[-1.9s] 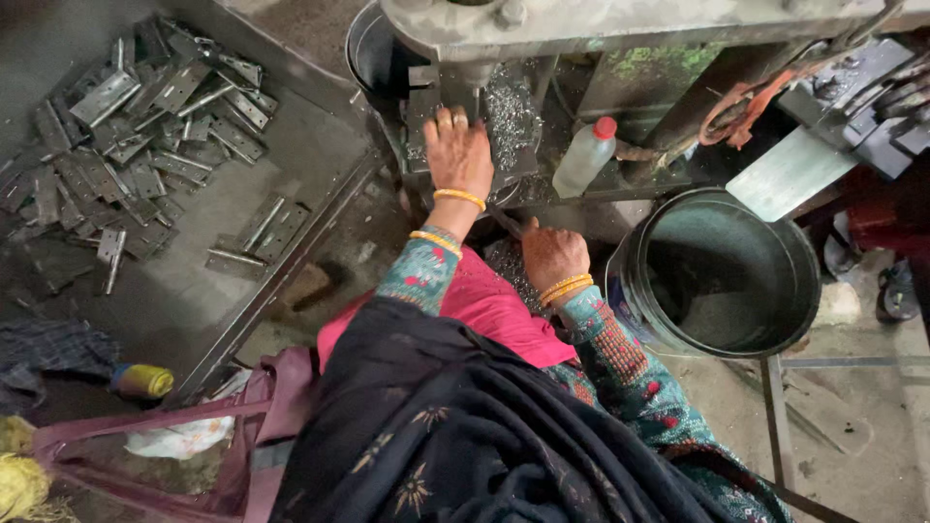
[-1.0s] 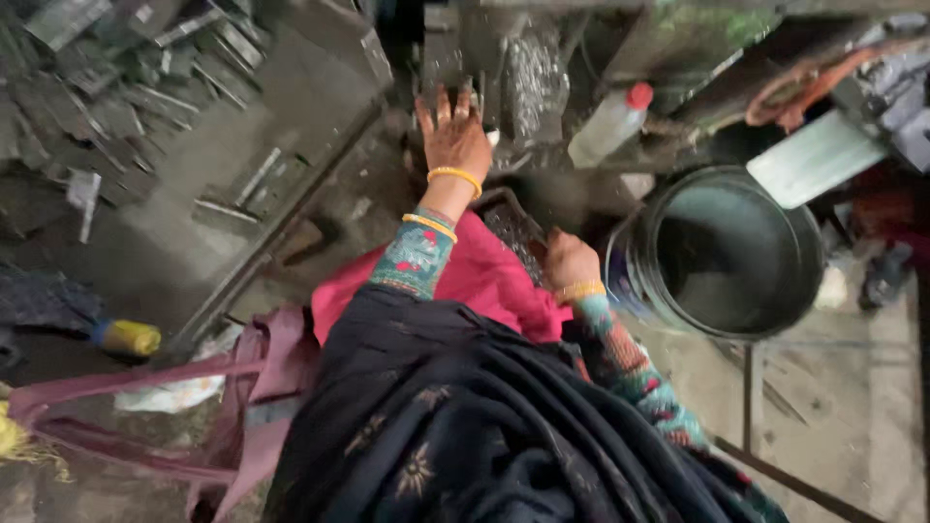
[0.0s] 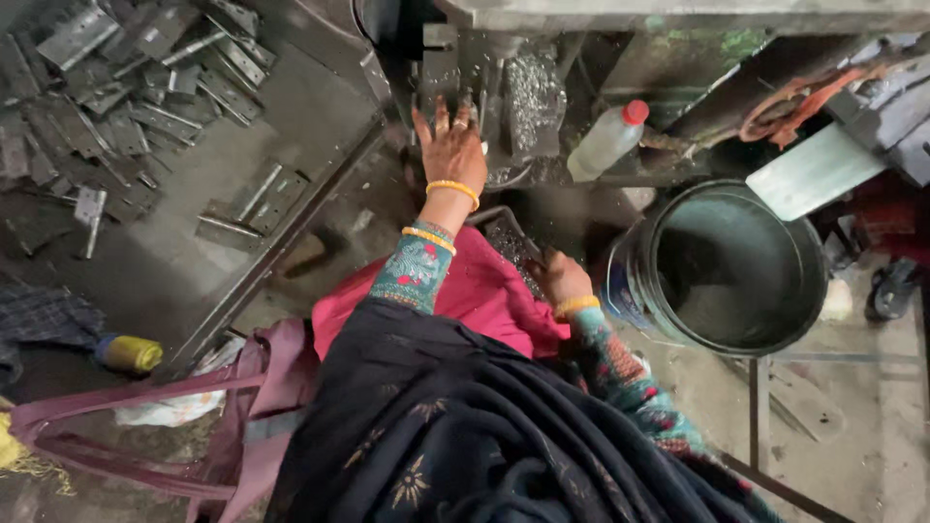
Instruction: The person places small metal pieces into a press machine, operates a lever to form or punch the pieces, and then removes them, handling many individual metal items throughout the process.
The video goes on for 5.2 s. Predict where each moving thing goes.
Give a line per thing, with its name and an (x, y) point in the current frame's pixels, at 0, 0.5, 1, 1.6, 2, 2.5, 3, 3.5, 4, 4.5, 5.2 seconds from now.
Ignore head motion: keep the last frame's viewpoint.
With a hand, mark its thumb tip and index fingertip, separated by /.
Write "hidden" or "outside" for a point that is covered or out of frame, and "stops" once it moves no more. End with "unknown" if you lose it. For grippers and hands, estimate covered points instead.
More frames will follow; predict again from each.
bent metal lever handle: (523, 237) (521, 234) (522, 241) (509, 217) (507, 221) (518, 218) (526, 216) (523, 241) (524, 229) stops
steel hinge: (469, 102) (468, 93) (468, 78) hidden hidden hidden hidden hidden hidden hidden hidden
steel hinge: (282, 200) (282, 200) (282, 200) (257, 207) (264, 190) (338, 143) (478, 156) (470, 126) (472, 110) (473, 107) (479, 115)
left hand: (471, 142)/(470, 119) (474, 129)/(470, 107) (477, 119)/(475, 97) (286, 213)/(244, 192) (261, 197)/(254, 197) (318, 154)/(315, 136) (494, 185)/(481, 150) (475, 149)/(468, 126) (476, 140)/(468, 117) (477, 140)/(473, 105) (481, 150)/(478, 119)
right hand: (525, 262)/(542, 259) (525, 261)/(542, 256) (530, 270)/(544, 268) (523, 228)/(541, 215) (524, 231)/(540, 221) (530, 232)/(551, 225) (538, 243)/(557, 233) (530, 273)/(546, 265) (532, 253)/(550, 247) stops

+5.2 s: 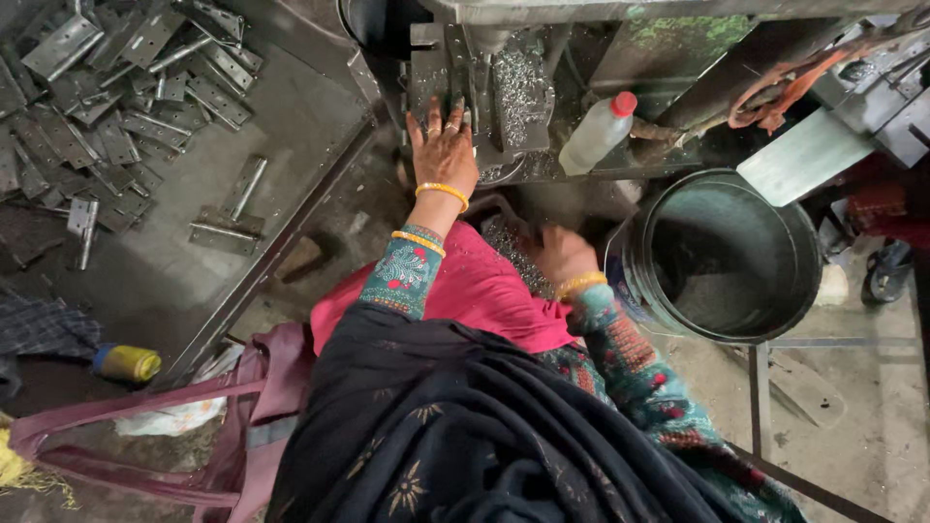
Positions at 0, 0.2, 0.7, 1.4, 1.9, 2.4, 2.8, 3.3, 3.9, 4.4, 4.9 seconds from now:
steel hinge: (464, 110) (461, 99) (459, 90) (462, 105) (483, 96) (471, 144) (470, 112) (460, 99) (464, 98) (461, 90) (454, 81)
left hand: (468, 145)/(464, 115) (462, 135)/(460, 105) (460, 126)/(456, 100) (464, 139)/(456, 114) (494, 127)/(483, 91) (488, 185)/(463, 139) (484, 149)/(461, 121) (464, 137)/(461, 115) (466, 148)/(461, 127) (470, 137)/(458, 109) (461, 119)/(455, 91)
right hand: (524, 243)/(541, 236) (522, 254)/(537, 241) (524, 259)/(541, 251) (524, 255)/(541, 236) (536, 222)/(543, 222) (535, 222)/(543, 214) (522, 260)/(546, 243) (523, 249)/(544, 239) (524, 252)/(541, 246) (523, 258)/(539, 250) (517, 263)/(535, 259)

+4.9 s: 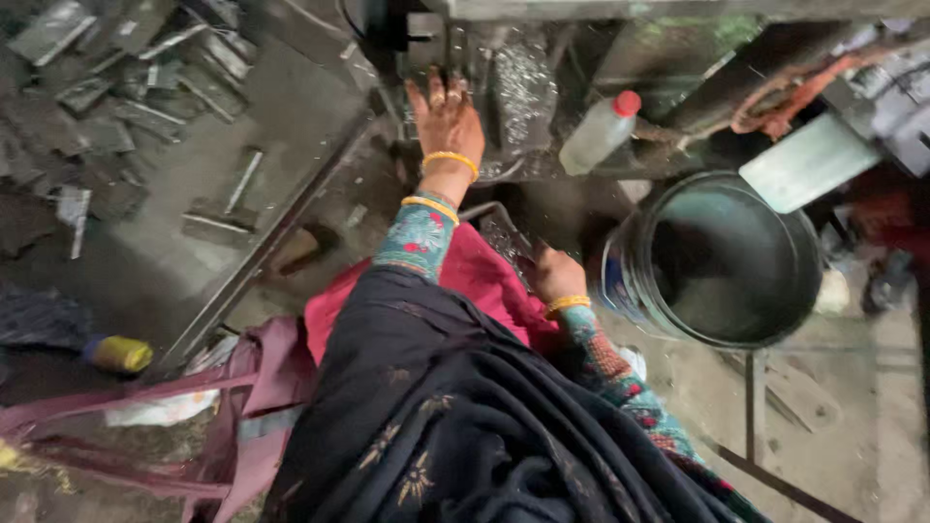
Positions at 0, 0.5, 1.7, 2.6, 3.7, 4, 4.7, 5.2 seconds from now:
bent metal lever handle: (514, 232) (509, 218) hidden (510, 204) (515, 216) stops
steel hinge: (243, 180) (243, 180) (505, 157) (456, 141) (469, 103) (466, 99) (460, 86) (462, 75)
left hand: (468, 110)/(462, 81) (329, 185)/(316, 170) (510, 180)/(510, 160) (476, 166)/(458, 135) (468, 137)/(463, 119) (467, 137)/(460, 112) (461, 124)/(456, 100) (461, 115)/(458, 100)
right hand: (518, 258)/(536, 254) (516, 237)/(541, 222) (511, 208)/(537, 149) (512, 218)/(535, 206) (519, 245)/(537, 240) (522, 241)/(543, 237) (513, 249)/(527, 234) (515, 244)/(533, 241)

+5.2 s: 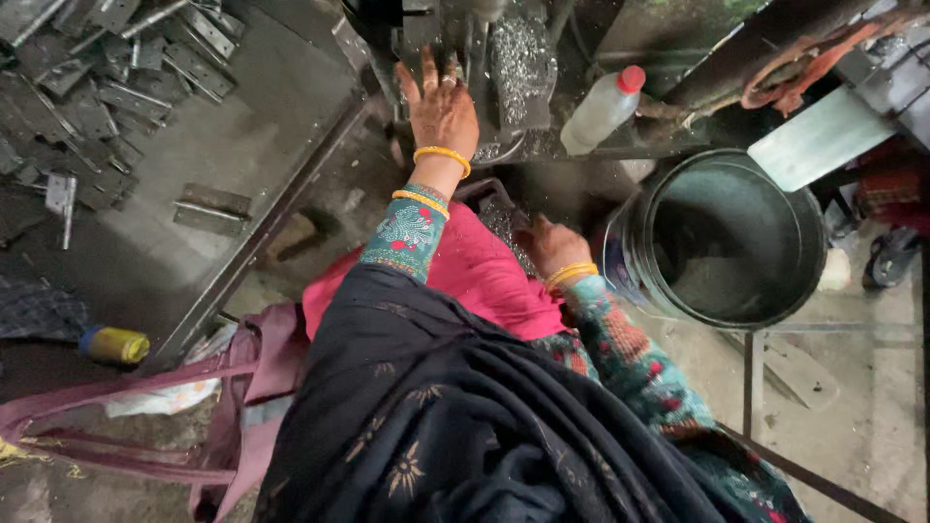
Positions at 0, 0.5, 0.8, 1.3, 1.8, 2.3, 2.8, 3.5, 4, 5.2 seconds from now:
bent metal lever handle: (510, 206) (513, 223) (507, 185) (512, 175) (513, 185) (514, 207) (513, 200) (507, 214) (516, 220) (510, 207)
steel hinge: (458, 62) (465, 53) (470, 114) (473, 77) (472, 87) (469, 80) (466, 66) (463, 61) (459, 46) hidden
steel hinge: (212, 211) (212, 211) (212, 211) (212, 211) (212, 211) (212, 211) (212, 211) (212, 211) (212, 211) (195, 194)
left hand: (459, 105)/(455, 89) (459, 90)/(457, 57) (477, 173)/(460, 132) (472, 90)/(465, 82) (472, 113)/(462, 105) (467, 115)/(460, 93) (461, 114)/(457, 94) (464, 91)/(454, 65) (463, 93)/(455, 64) (261, 186)/(205, 172)
right hand: (517, 237)/(536, 232) (519, 246)/(535, 240) (529, 198)/(535, 192) (532, 202)/(536, 176) (540, 201)/(547, 199) (529, 237)/(549, 232) (535, 233)/(549, 228) (513, 241)/(531, 234) (518, 251)/(534, 241) (513, 231)/(533, 218)

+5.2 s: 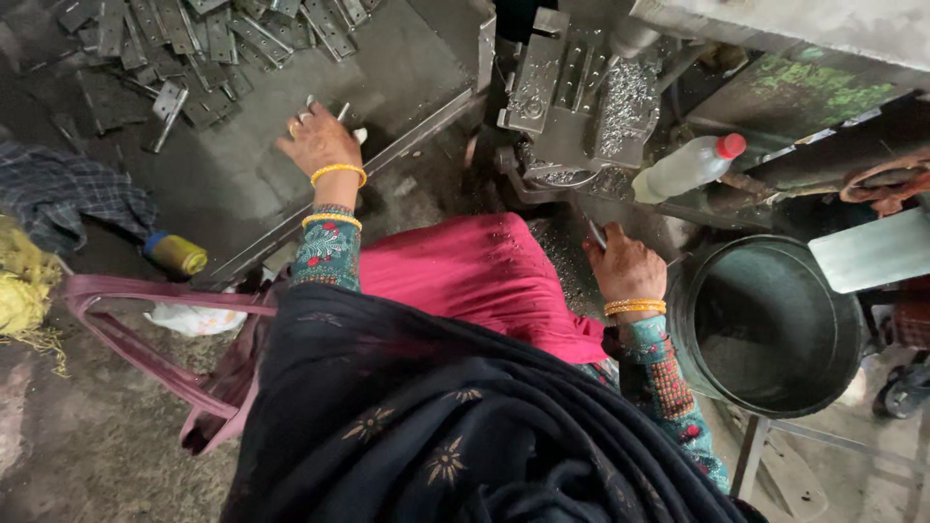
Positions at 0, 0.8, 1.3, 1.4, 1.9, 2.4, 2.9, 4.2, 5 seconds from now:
bent metal lever handle: (589, 221) (580, 222) (587, 215) (587, 210) (583, 211) (584, 208) (584, 208) (580, 231) (574, 233)
steel hinge: (325, 122) (514, 104) (578, 111) (591, 89) (587, 91) (588, 98) (590, 90) (591, 85) (594, 63)
left hand: (359, 136)/(314, 108) (488, 103)/(498, 84) (571, 142)/(568, 113) (571, 125)/(566, 99) (566, 135)/(567, 104) (568, 131)/(564, 106) (564, 132)/(560, 104) (567, 132)/(566, 106) (572, 104)/(574, 80)
right hand: (586, 245)/(608, 239) (584, 251)/(604, 247) (602, 238)/(611, 243) (598, 239)/(609, 234) (590, 244)/(609, 247) (595, 239)/(610, 239) (589, 239)/(607, 235) (577, 259)/(596, 260) (573, 263)/(592, 256)

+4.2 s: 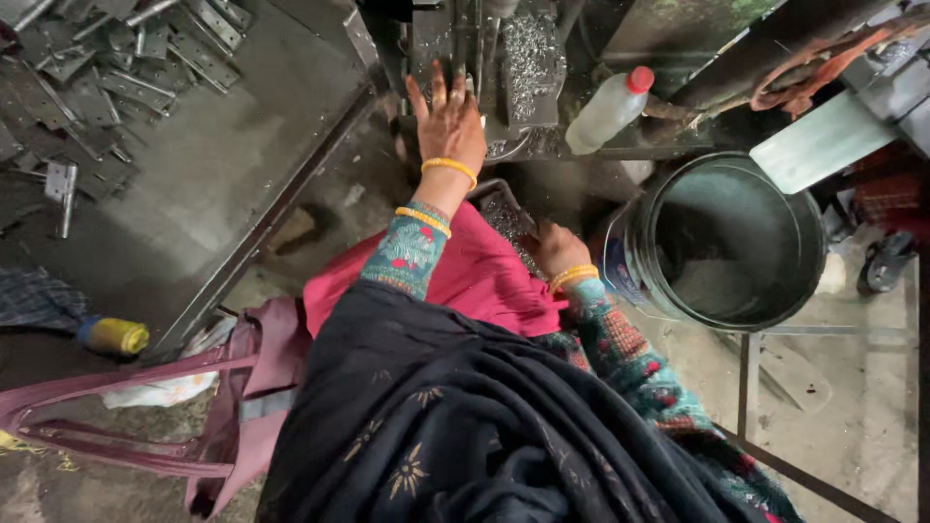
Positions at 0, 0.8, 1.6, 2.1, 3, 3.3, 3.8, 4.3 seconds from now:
bent metal lever handle: (517, 209) (513, 213) (510, 181) (518, 191) (516, 190) (518, 211) (515, 210) (514, 204)
steel hinge: (468, 70) (464, 47) (480, 62) (485, 122) (465, 79) (465, 76) (466, 65) (461, 50)
left hand: (473, 116)/(465, 89) (470, 87)/(466, 61) (499, 101)/(486, 71) (492, 153)/(468, 111) (466, 119)/(457, 97) (465, 117)/(460, 91) (467, 110)/(462, 87) (469, 100)/(463, 79)
right hand: (521, 238)/(540, 234) (519, 243)/(536, 230) (539, 209)/(542, 186) (537, 218)/(549, 198) (525, 223)/(547, 216) (519, 241)/(537, 238) (515, 240)/(534, 237) (515, 238)/(534, 227)

